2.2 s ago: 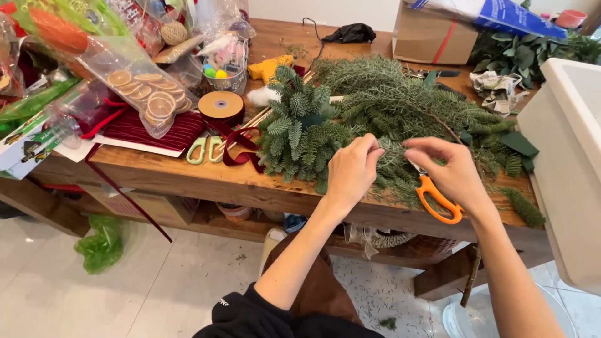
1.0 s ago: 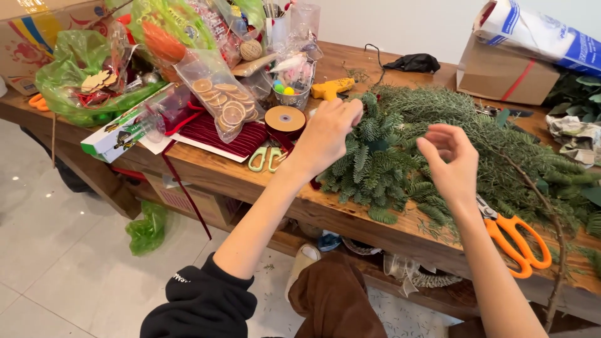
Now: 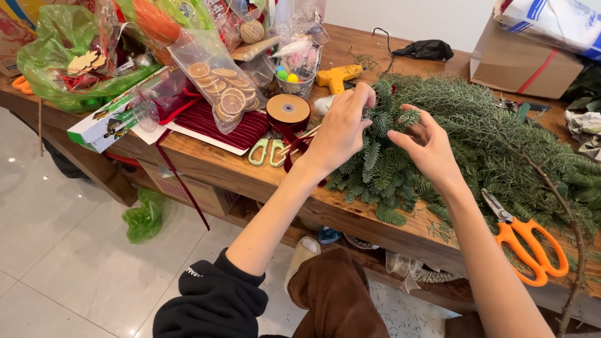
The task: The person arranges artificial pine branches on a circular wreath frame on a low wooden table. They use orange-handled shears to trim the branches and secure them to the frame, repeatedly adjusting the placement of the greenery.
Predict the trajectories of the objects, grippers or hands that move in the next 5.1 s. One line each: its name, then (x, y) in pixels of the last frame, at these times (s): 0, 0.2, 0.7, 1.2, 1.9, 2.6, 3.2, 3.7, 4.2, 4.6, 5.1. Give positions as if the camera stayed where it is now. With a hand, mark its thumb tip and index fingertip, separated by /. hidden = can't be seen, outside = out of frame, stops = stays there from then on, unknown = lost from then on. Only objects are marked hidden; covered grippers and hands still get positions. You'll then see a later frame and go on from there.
orange-handled shears: (521, 239) (521, 239) (521, 239) (521, 239) (521, 239) (521, 239) (521, 239) (512, 237) (521, 234) (529, 240) (550, 248)
pale feathery sprig: (375, 105) (378, 106) (381, 114) (381, 117) (365, 124) stops
left hand: (370, 121)/(371, 108) (368, 121)/(373, 110) (371, 124)/(376, 118) (373, 126)/(379, 119) (355, 133)/(345, 120) (347, 126)/(345, 120) (330, 139)/(330, 136) (461, 186)/(471, 180) (434, 151)/(435, 155) (495, 160)/(489, 154) (497, 162)/(492, 158)
right hand: (390, 136)/(404, 109) (390, 136)/(404, 110) (396, 140)/(407, 119) (389, 139)/(403, 115) (392, 140)/(405, 114) (453, 148)/(469, 123) (547, 225)/(544, 215) (513, 236)/(511, 227) (522, 252)/(531, 232) (524, 252)/(533, 221) (511, 247)/(530, 229)

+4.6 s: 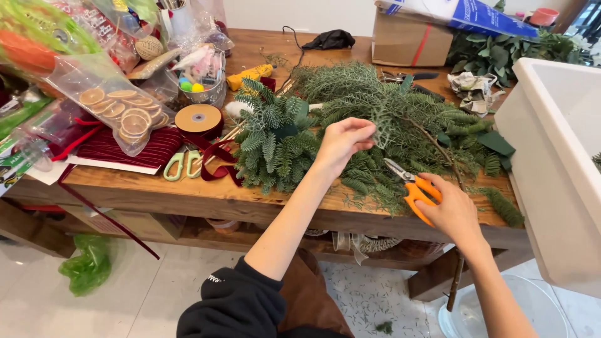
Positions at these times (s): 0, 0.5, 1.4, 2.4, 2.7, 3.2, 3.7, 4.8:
pale feathery sprig: (381, 134) (388, 134) (391, 134) (392, 132) (382, 125) (383, 131) (321, 118) (305, 108)
left hand: (374, 128)/(371, 124) (379, 129)/(376, 126) (384, 137)/(382, 134) (386, 136)/(383, 132) (376, 124)/(376, 125) (380, 130)/(380, 125) (284, 153)/(294, 148) (233, 148)/(238, 136)
right hand: (418, 202)/(421, 173) (402, 200)/(416, 180) (402, 200)/(414, 185) (403, 201)/(409, 192) (401, 184)/(423, 175) (376, 148)/(380, 136) (311, 124)/(314, 120) (301, 117)/(304, 115)

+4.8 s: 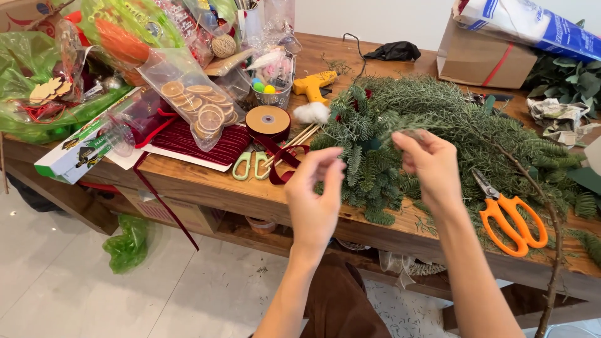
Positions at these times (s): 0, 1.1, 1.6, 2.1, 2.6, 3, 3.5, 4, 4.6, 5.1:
pale feathery sprig: (399, 127) (509, 186) (534, 185) (494, 179) (407, 131) (396, 112) (395, 120) (381, 126) (373, 127) (372, 126)
left hand: (337, 164)/(345, 152) (487, 203)/(484, 209) (503, 205)/(505, 196) (473, 196)/(474, 203) (408, 142)/(396, 105) (387, 108)/(406, 111) (383, 115)/(392, 114) (364, 130)/(364, 124) (359, 129)/(362, 126) (359, 128)/(360, 127)
right hand: (394, 135)/(395, 134) (490, 198)/(492, 211) (512, 195)/(501, 195) (479, 187)/(471, 191) (398, 143)/(404, 140) (388, 122)/(391, 107) (380, 130)/(385, 125) (377, 130)/(380, 130) (372, 133)/(377, 132) (370, 133)/(375, 131)

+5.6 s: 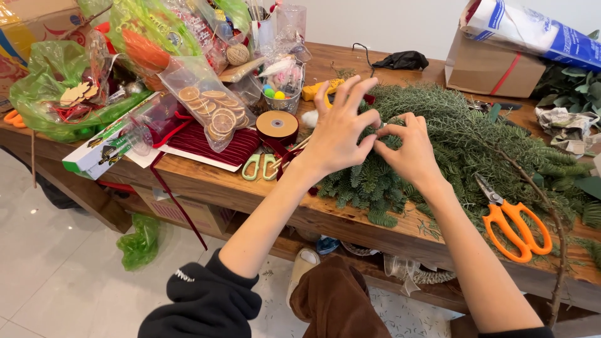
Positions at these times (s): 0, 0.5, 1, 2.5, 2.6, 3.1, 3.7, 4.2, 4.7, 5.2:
orange-handled shears: (509, 219) (509, 219) (509, 219) (537, 210) (538, 210) (538, 210) (541, 207) (553, 196) outside outside
long feathery branch with bare stem: (500, 153) (500, 153) (500, 153) (500, 153) (500, 153) (500, 153) (500, 153) (500, 153) (535, 154) outside
pale feathery sprig: (379, 130) (376, 131) (366, 137) stops
branched fir sprig: hidden hidden hidden hidden hidden hidden hidden (427, 126) (427, 134) (475, 141)
left hand: (371, 137)/(371, 128) (344, 107)/(349, 106) (322, 125)/(321, 114) (433, 205)/(438, 196) (436, 205)/(445, 196) (438, 171)/(434, 150) (427, 166)/(432, 144) (434, 132)/(429, 125) (436, 141)/(428, 124) (456, 156)/(480, 141)
right hand: (375, 144)/(379, 140) (375, 142)/(377, 142) (396, 134)/(401, 111) (513, 197)/(524, 190) (516, 198)/(524, 191) (515, 197)/(522, 190) (516, 195)/(522, 188) (517, 194)/(536, 179) (579, 200)/(594, 178) outside

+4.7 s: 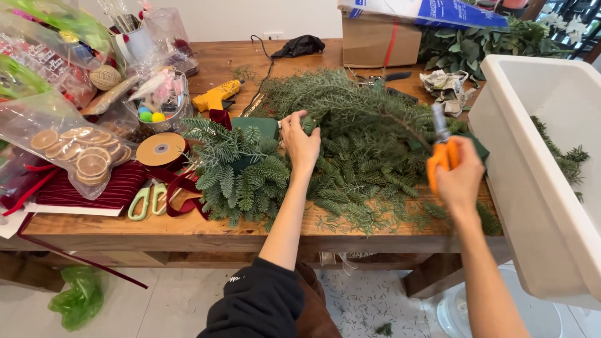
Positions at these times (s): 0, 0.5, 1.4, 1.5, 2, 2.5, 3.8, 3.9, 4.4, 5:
orange-handled shears: (443, 153) (479, 142) (415, 171) (402, 186) (366, 233) (356, 268) (372, 264) (372, 264) (369, 267) (393, 272)
long feathery branch with bare stem: (404, 124) (460, 114) (440, 126) stops
branched fir sprig: (308, 125) (346, 124) (367, 162) (376, 180) (343, 220) (329, 246) (341, 242) (341, 242) (338, 243) (325, 206)
left hand: (318, 130)/(306, 116) (335, 143)/(350, 124) (379, 163)/(374, 177) (378, 196)/(371, 187) (334, 243)/(337, 231) (316, 274)/(316, 260) (319, 260)/(326, 261) (320, 260)/(326, 261) (316, 259)/(322, 261) (331, 214)/(337, 199)
right hand: (436, 162)/(443, 139) (474, 137)/(487, 138) (398, 150)/(404, 156) (383, 167)/(392, 174) (339, 221)/(354, 213) (331, 261)/(349, 239) (347, 251)/(365, 238) (347, 252)/(364, 237) (347, 251)/(356, 242) (373, 255)/(381, 248)

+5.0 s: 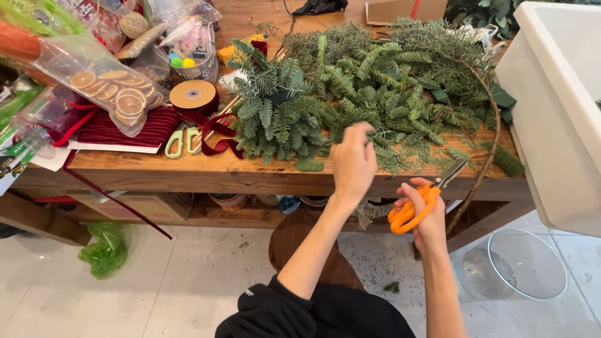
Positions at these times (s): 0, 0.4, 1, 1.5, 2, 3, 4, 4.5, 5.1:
orange-handled shears: (424, 199) (430, 198) (439, 194) (443, 194) (407, 221) (413, 218) (417, 222) (419, 223) (435, 204)
small fir tip: hidden (388, 142) (412, 176) (412, 170) (392, 158) (396, 157) (399, 158) (400, 158) (381, 142)
left hand: (367, 144)/(374, 129) (383, 151)/(383, 147) (416, 169)/(412, 177) (416, 177)/(411, 173) (390, 162)/(389, 162) (396, 161)/(393, 162) (400, 164)/(396, 162) (401, 165)/(397, 164) (380, 148)/(384, 151)
right hand: (405, 184)/(412, 180) (410, 185)/(417, 181) (413, 181)/(427, 177) (419, 175)/(436, 175) (386, 216)/(390, 209) (395, 209)/(402, 219) (401, 209)/(398, 225) (400, 214)/(403, 228) (409, 192)/(425, 201)

